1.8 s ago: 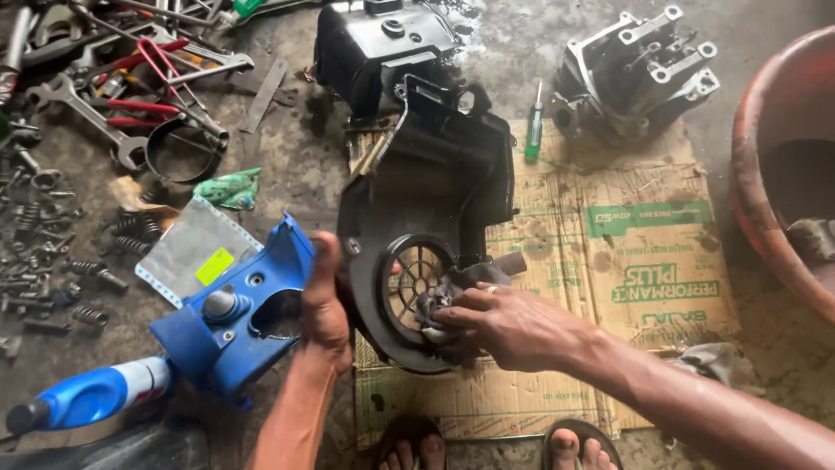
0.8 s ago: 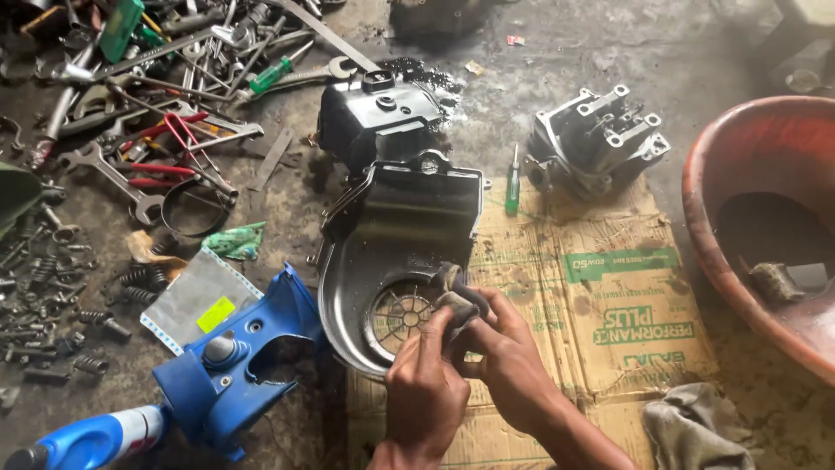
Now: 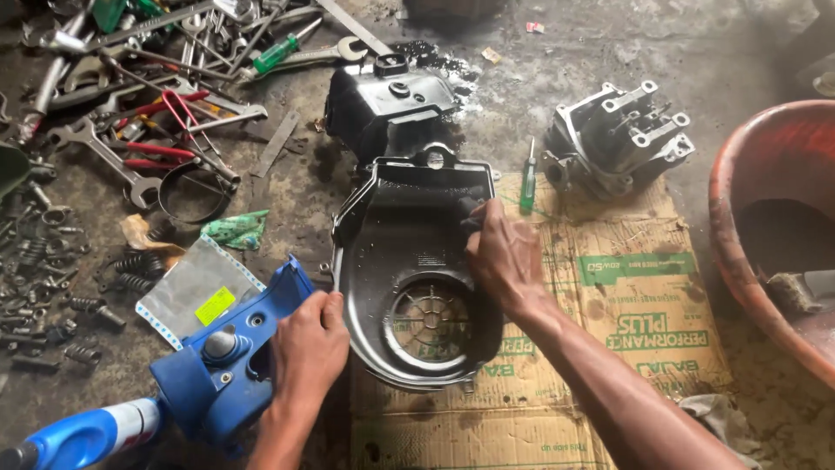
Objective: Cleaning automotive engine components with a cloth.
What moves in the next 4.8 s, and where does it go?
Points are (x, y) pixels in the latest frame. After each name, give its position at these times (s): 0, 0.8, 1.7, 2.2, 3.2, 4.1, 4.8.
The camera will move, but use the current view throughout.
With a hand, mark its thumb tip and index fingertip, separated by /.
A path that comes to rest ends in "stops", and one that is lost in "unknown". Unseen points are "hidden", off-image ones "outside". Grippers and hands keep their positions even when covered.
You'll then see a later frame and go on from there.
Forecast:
black plastic engine fan cover: (417, 268) (450, 282) (444, 282) (450, 254) (447, 246) (457, 231) (403, 256)
dark oily rag: (475, 222) (511, 256) (401, 246) (359, 271) (445, 348) (429, 341) (509, 306)
left hand: (334, 292)/(330, 311) (366, 317)/(443, 291) (343, 285)/(347, 297) (371, 331)/(379, 325) (384, 320)/(392, 345) (394, 362)/(386, 371) (362, 340)/(355, 364)
right hand: (490, 225)/(484, 217) (548, 244)/(549, 219) (415, 241)/(404, 225) (360, 285)/(348, 253) (481, 375)/(449, 349) (433, 376)/(415, 355) (535, 343)/(489, 325)

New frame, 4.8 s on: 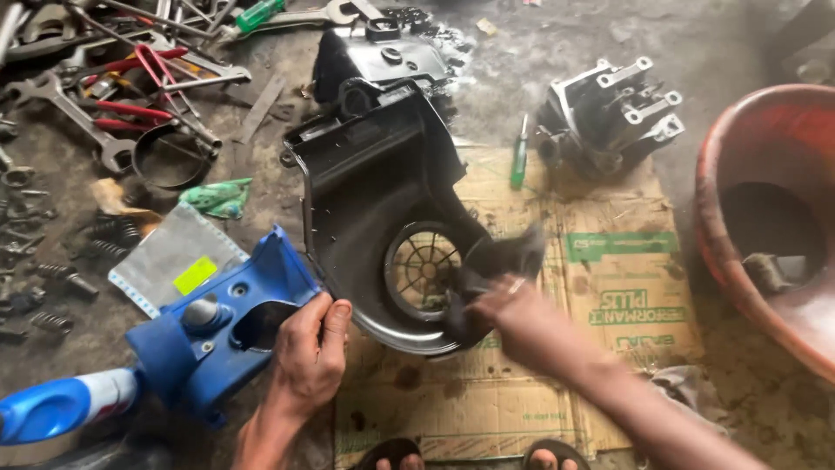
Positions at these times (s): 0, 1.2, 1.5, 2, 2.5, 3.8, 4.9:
black plastic engine fan cover: (389, 219) (403, 220) (428, 240) (425, 233) (427, 223) (436, 255) (435, 255)
dark oily rag: (493, 274) (383, 231) (383, 262) (373, 224) (365, 196) (444, 177) (456, 211)
left hand: (346, 302)/(338, 326) (334, 247)/(337, 269) (344, 248)/(339, 270) (353, 260)/(347, 280) (361, 257)/(356, 278) (363, 258)/(355, 278) (367, 261)/(360, 281)
right hand: (517, 309)/(473, 292) (411, 244)/(394, 233) (406, 272)/(396, 270) (381, 273)/(360, 258) (355, 224)/(355, 213) (452, 177)/(461, 172) (444, 228)/(444, 230)

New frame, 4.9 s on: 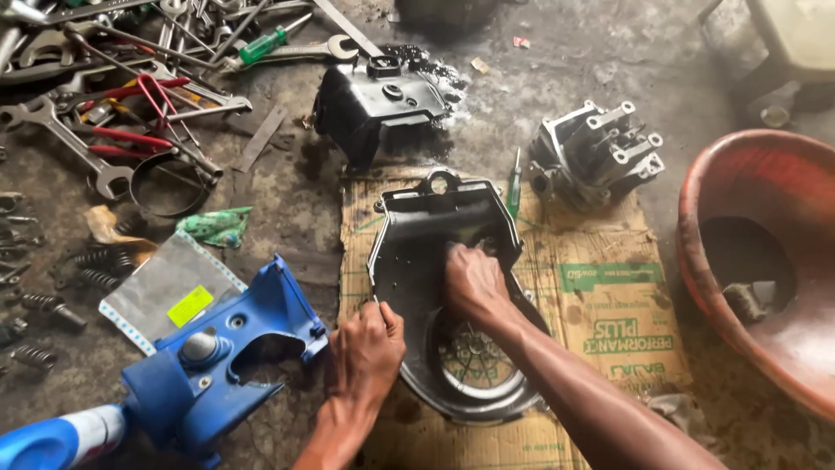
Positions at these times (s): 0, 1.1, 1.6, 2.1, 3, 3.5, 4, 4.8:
black plastic engine fan cover: (454, 298) (452, 301) (455, 304) (454, 299) (456, 290) (471, 295) (491, 286) (463, 330)
dark oily rag: (470, 251) (398, 224) (419, 313) (551, 292) (466, 367) (567, 318) (646, 319) (626, 295)
light grey cloth: (678, 415) (678, 415) (678, 415) (678, 415) (678, 415) (678, 415) (678, 415) (693, 427)
left hand: (386, 304)/(378, 324) (384, 318)/(377, 336) (379, 313)/(375, 336) (381, 306)/(372, 324) (379, 304)/(367, 323) (439, 311)/(388, 290) (536, 358)/(511, 345) (331, 320)/(355, 334)
right hand: (457, 268)/(457, 269) (421, 232)/(403, 214) (433, 341)/(430, 346) (570, 315)/(547, 295) (511, 430)/(490, 412) (623, 330)/(607, 309) (691, 318)/(671, 306) (724, 426)/(715, 440)

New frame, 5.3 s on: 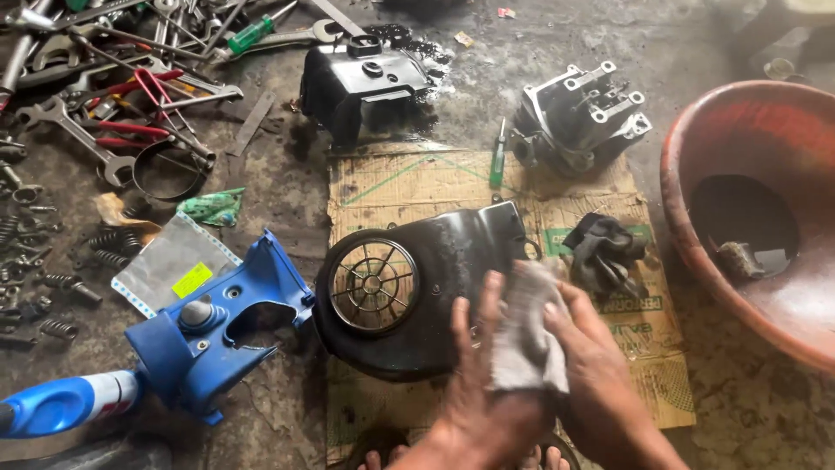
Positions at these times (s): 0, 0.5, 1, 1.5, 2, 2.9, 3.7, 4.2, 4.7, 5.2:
black plastic engine fan cover: (424, 290) (424, 290) (424, 290) (424, 290) (424, 290) (410, 237) (405, 249) (420, 238) (406, 239) (410, 243)
light grey cloth: (528, 329) (541, 352) (496, 318) (454, 238) (430, 271) (447, 256) (463, 213) (462, 202) (480, 209) (453, 280)
left hand: (551, 377)/(559, 320) (515, 382)/(512, 315) (392, 282)/(408, 302) (372, 198)/(384, 191) (379, 278)/(355, 261) (389, 274)/(363, 245) (390, 273)/(368, 253) (391, 275)/(367, 255) (392, 274)/(365, 254) (387, 281)/(367, 250)
right hand: (549, 299)/(529, 282) (551, 371)/(545, 334) (616, 280)/(570, 303) (569, 205)/(522, 206) (444, 296)/(448, 242) (422, 346)/(417, 285) (453, 199)/(450, 210) (463, 196)/(465, 216) (505, 244)/(490, 193) (421, 357)/(415, 314)

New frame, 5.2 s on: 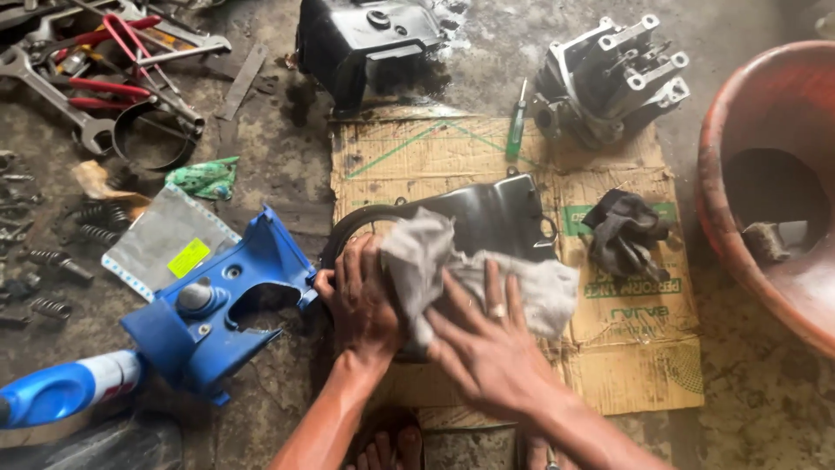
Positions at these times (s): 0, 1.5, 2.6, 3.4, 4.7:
black plastic engine fan cover: (437, 261) (436, 268) (447, 274) (424, 265) (460, 293)
light grey cloth: (472, 281) (491, 261) (474, 211) (470, 209) (530, 272)
left hand: (396, 272)/(376, 238) (392, 254)/(373, 237) (398, 254)/(376, 236) (404, 253)/(371, 228) (463, 236)/(466, 230)
right hand: (433, 354)/(427, 309) (464, 332)/(471, 290) (451, 197)/(442, 178) (456, 195)/(461, 170) (495, 265)/(483, 256)

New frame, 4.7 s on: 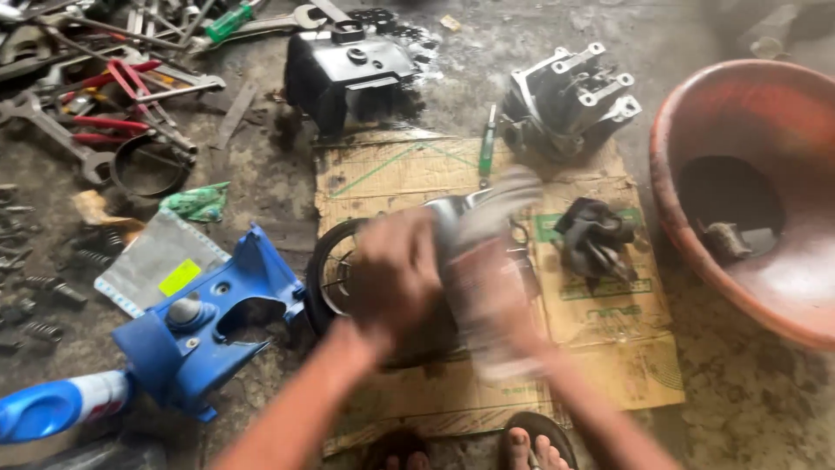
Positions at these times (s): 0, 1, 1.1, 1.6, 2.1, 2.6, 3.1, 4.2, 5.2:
black plastic engine fan cover: (424, 281) (403, 256) (404, 251) (397, 250) (401, 261) (410, 260) (403, 255) (401, 253) (413, 242)
light grey cloth: (493, 261) (447, 244) (446, 226) (476, 237) (474, 222) (458, 240) (449, 269) (549, 202) (553, 163)
left hand: (426, 229)/(429, 223) (443, 216)/(431, 185) (446, 213)/(430, 176) (433, 190)/(429, 170) (437, 192)/(433, 179) (437, 182)/(428, 182) (474, 176)/(446, 181) (468, 255)/(452, 207) (461, 243)/(408, 28)
right hand: (458, 255)/(450, 250) (397, 293)/(423, 242) (421, 255)/(447, 218) (464, 260)/(471, 231) (474, 235)/(484, 194) (409, 293)/(409, 273) (476, 272)/(448, 295) (491, 219)/(519, 208) (469, 123)/(450, 85)

